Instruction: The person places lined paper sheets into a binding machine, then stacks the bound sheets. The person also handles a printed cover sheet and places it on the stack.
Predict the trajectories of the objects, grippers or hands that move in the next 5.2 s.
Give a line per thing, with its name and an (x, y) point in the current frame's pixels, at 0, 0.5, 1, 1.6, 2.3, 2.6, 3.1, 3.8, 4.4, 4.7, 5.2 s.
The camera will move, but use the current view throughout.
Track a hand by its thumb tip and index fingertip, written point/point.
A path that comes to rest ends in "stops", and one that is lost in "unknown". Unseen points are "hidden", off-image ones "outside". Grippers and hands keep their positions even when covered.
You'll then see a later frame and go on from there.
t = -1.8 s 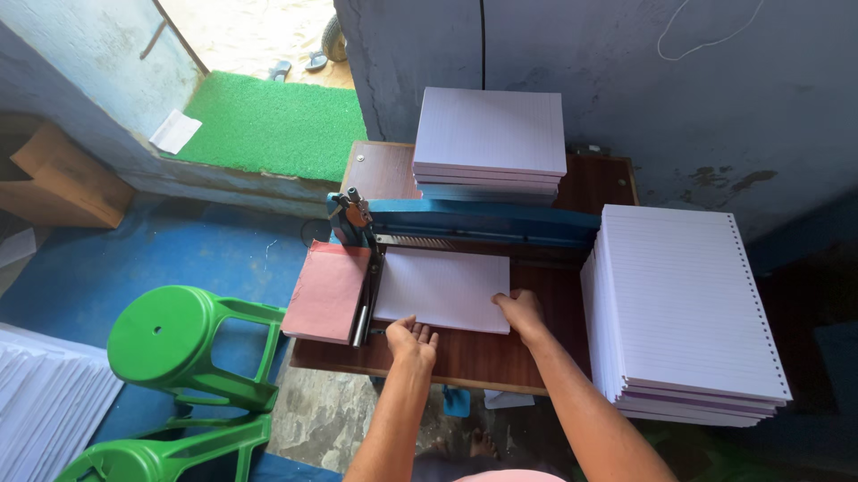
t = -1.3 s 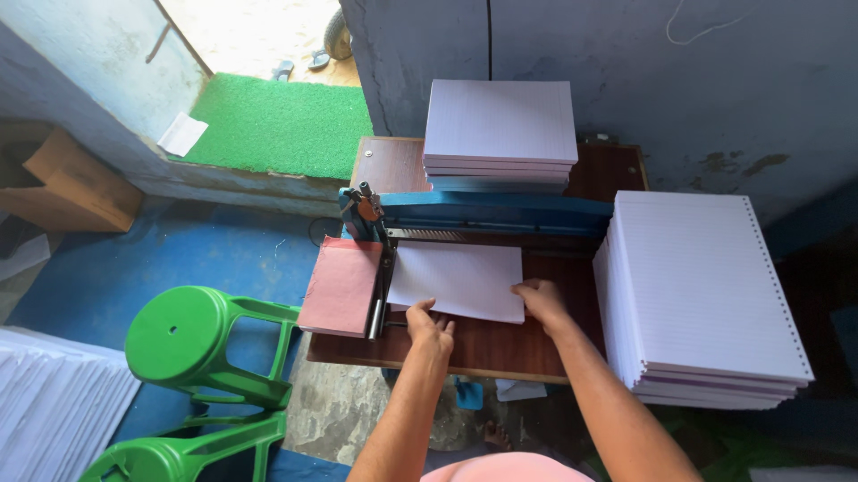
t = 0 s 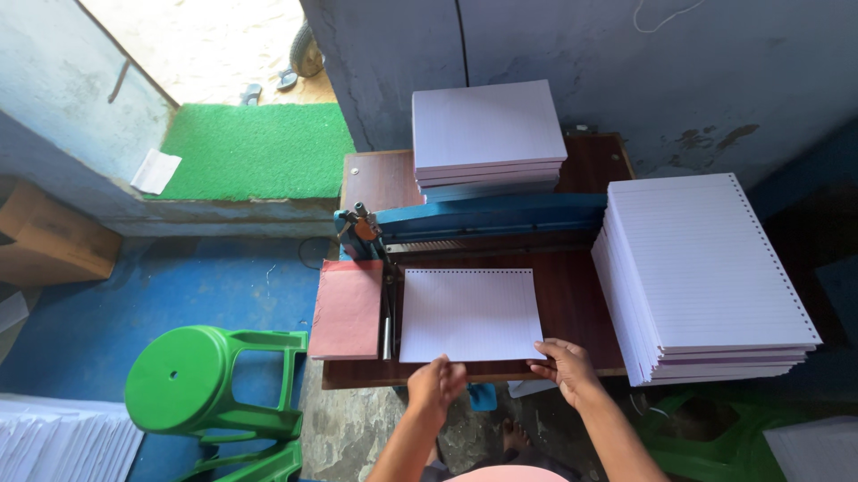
bunch of white lined sheets: (471, 313) (474, 311) (482, 268) (515, 259) (709, 254) (715, 255) (718, 254) (726, 259) (739, 260) (731, 260) (721, 259)
left hand: (444, 356)/(450, 365) (483, 354)/(491, 328) (460, 279)/(467, 264) (462, 240)/(470, 232) (628, 230)/(618, 229) (627, 234)/(614, 235) (627, 234)/(601, 228) (650, 237)/(578, 219) (664, 238)/(588, 222) (662, 237)/(590, 234) (590, 216)/(571, 221)
right hand: (538, 343)/(536, 344) (542, 333)/(538, 336) (524, 311)/(525, 297) (576, 299)/(568, 294) (759, 276)/(755, 269) (748, 278)/(747, 272) (748, 281)/(752, 270) (765, 210)/(709, 228) (784, 208)/(721, 228) (769, 214)/(720, 231) (719, 159)/(748, 133)

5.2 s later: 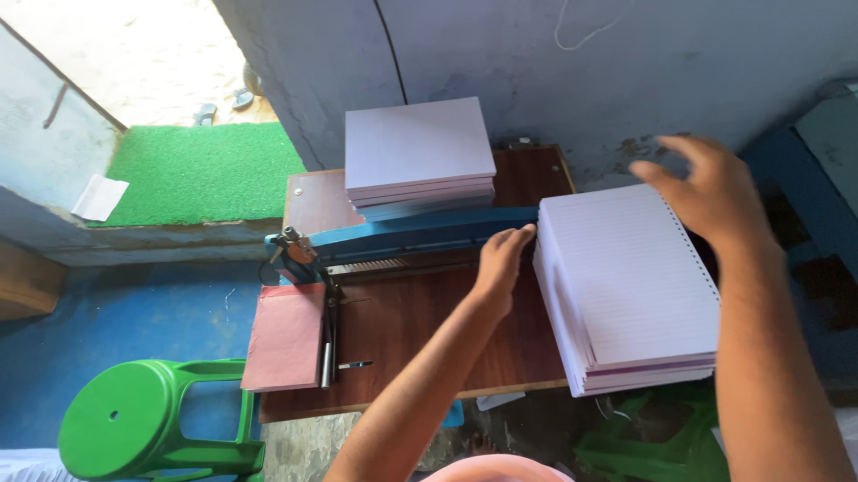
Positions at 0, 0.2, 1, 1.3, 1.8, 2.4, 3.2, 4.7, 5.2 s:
bunch of white lined sheets: (418, 142) (418, 142) (418, 142) (418, 142) (418, 141) (418, 142) (417, 143) (424, 316) (418, 309)
left hand: (529, 229)/(516, 234) (492, 223)/(490, 226) (414, 269)/(420, 270) (422, 255)/(428, 255) (430, 196)/(440, 198) (412, 183)/(418, 186) (408, 177)/(416, 182) (410, 354)/(420, 358) (404, 336)/(413, 340)
right hand: (637, 170)/(665, 144) (542, 164)/(549, 138) (464, 178)/(465, 175) (465, 175)/(465, 174) (467, 173)/(469, 173) (466, 175)/(467, 173) (466, 177)/(473, 175) (483, 338)/(482, 344) (497, 328)/(495, 324)

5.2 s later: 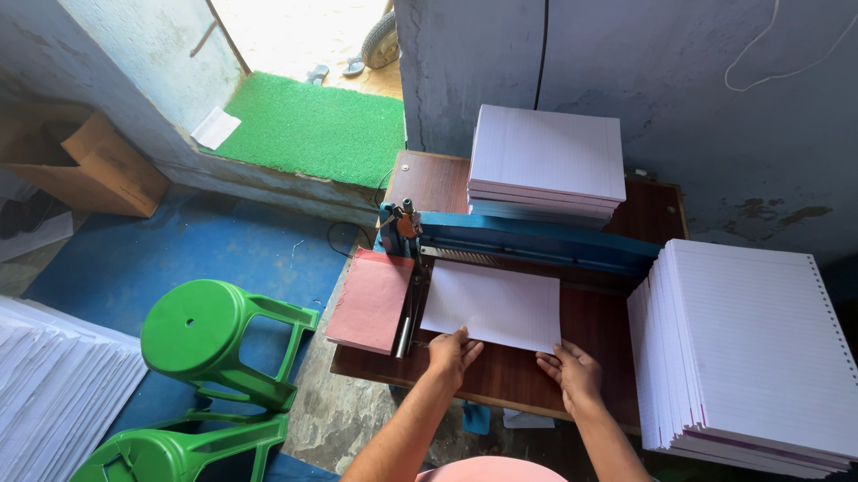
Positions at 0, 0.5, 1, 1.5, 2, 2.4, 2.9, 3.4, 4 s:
right hand: (558, 347)/(555, 342) (552, 342)/(547, 337) (540, 340)/(546, 329) (533, 348)/(549, 328) (538, 346)/(554, 328) (540, 347)/(556, 329) (542, 349)/(558, 329) (551, 333)/(555, 325) (549, 335)/(547, 335)

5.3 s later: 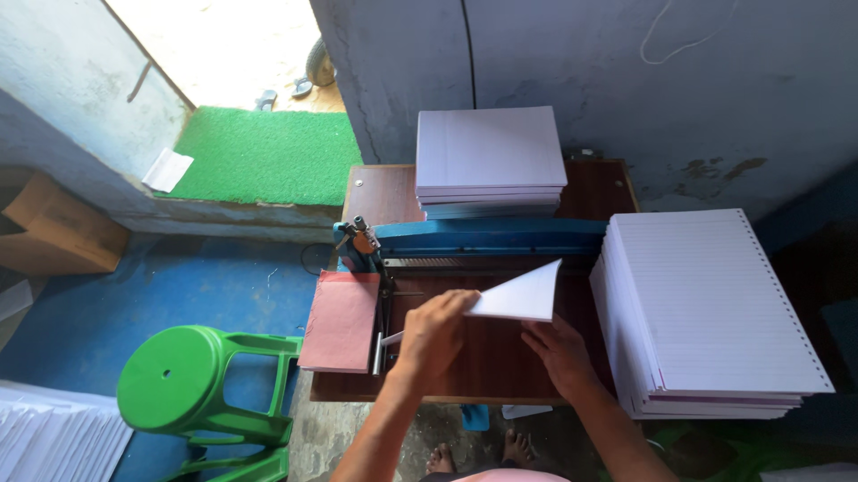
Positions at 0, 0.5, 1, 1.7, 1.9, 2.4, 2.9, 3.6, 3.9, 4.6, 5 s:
bunch of white lined sheets: (503, 300) (520, 268) (672, 277) (714, 296) stops
left hand: (454, 316)/(473, 297) (474, 266)/(481, 257) (597, 262)/(592, 255) (630, 268)/(619, 283) (631, 269)/(620, 287) (630, 276)/(610, 291) (660, 265)/(618, 252) (640, 263)/(584, 260) (567, 240)/(541, 240) (469, 242)/(469, 245) (483, 240)/(488, 242)
right hand: (534, 315)/(528, 309) (578, 310)/(577, 300) (736, 304)/(737, 293) (764, 320)/(769, 314) (767, 322)/(771, 316) (764, 322)/(776, 323) (767, 287)/(760, 295) (749, 278)/(748, 293) (655, 223)/(670, 196) (525, 189)/(527, 183) (529, 185)/(526, 182)

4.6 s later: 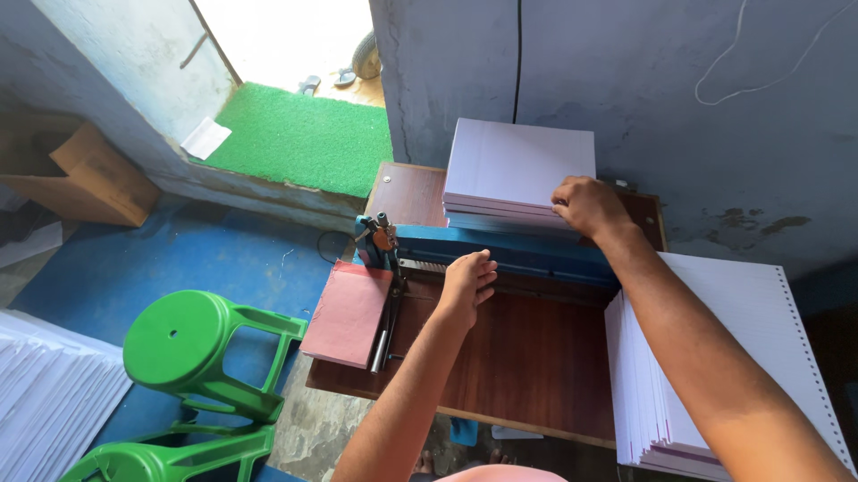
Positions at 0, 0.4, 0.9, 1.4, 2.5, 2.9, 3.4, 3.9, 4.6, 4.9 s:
bunch of white lined sheets: (520, 162) (520, 162) (521, 161) (521, 159) (506, 210) (489, 289) (479, 338) (481, 325) (470, 316) (470, 316)
left hand: (487, 252)/(487, 255) (502, 253)/(506, 256) (513, 246)/(520, 250) (501, 188)/(509, 192) (457, 235)/(465, 242) (436, 323)/(445, 327) (435, 364)/(439, 374) (438, 344)/(444, 350) (431, 336)/(437, 341) (435, 336)/(437, 342)
right hand: (552, 208)/(554, 203) (556, 205)/(554, 201) (557, 204)/(557, 201) (560, 201)/(560, 198) (566, 248)/(561, 246) (540, 339)/(536, 341) (528, 376)/(532, 379) (550, 366)/(547, 363) (538, 351)/(535, 346) (538, 351)/(539, 346)

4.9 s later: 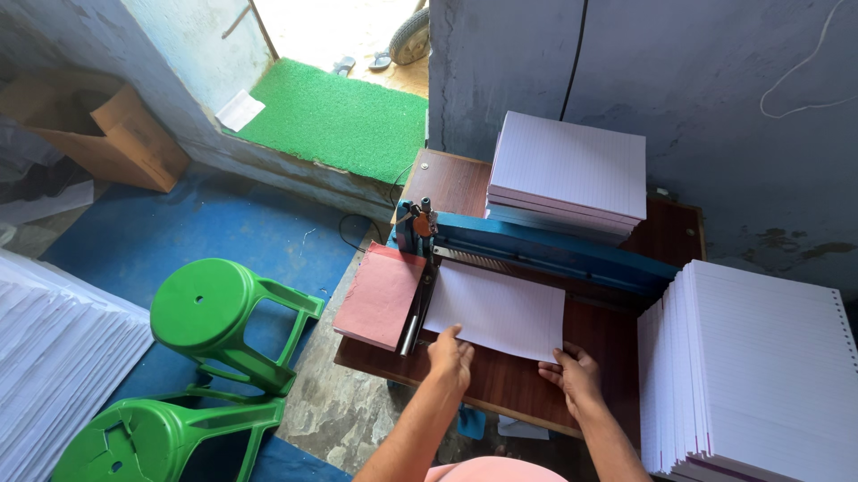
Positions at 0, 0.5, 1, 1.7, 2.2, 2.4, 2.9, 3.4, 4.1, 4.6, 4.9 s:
bunch of white lined sheets: (496, 309) (498, 309) (500, 311) (506, 311) (507, 312) (506, 311) (506, 312) (501, 310) (488, 328) (494, 327) (504, 313)
left hand: (455, 326)/(455, 332) (462, 333)/(463, 338) (467, 335)/(466, 339) (472, 345)/(475, 339) (477, 350)/(471, 343) (477, 349)/(474, 339) (470, 351)/(470, 342) (464, 334)/(470, 338) (453, 376)/(446, 379) (489, 364)/(510, 341) (496, 329)/(508, 319)
right hand: (558, 350)/(559, 346) (549, 330)/(560, 338) (549, 321)/(562, 328) (573, 322)/(570, 319) (572, 322)/(570, 320) (571, 322)/(568, 320) (571, 323)/(569, 321) (563, 324)/(562, 322) (544, 373)/(540, 372) (554, 368)/(550, 365) (586, 338)/(561, 340)

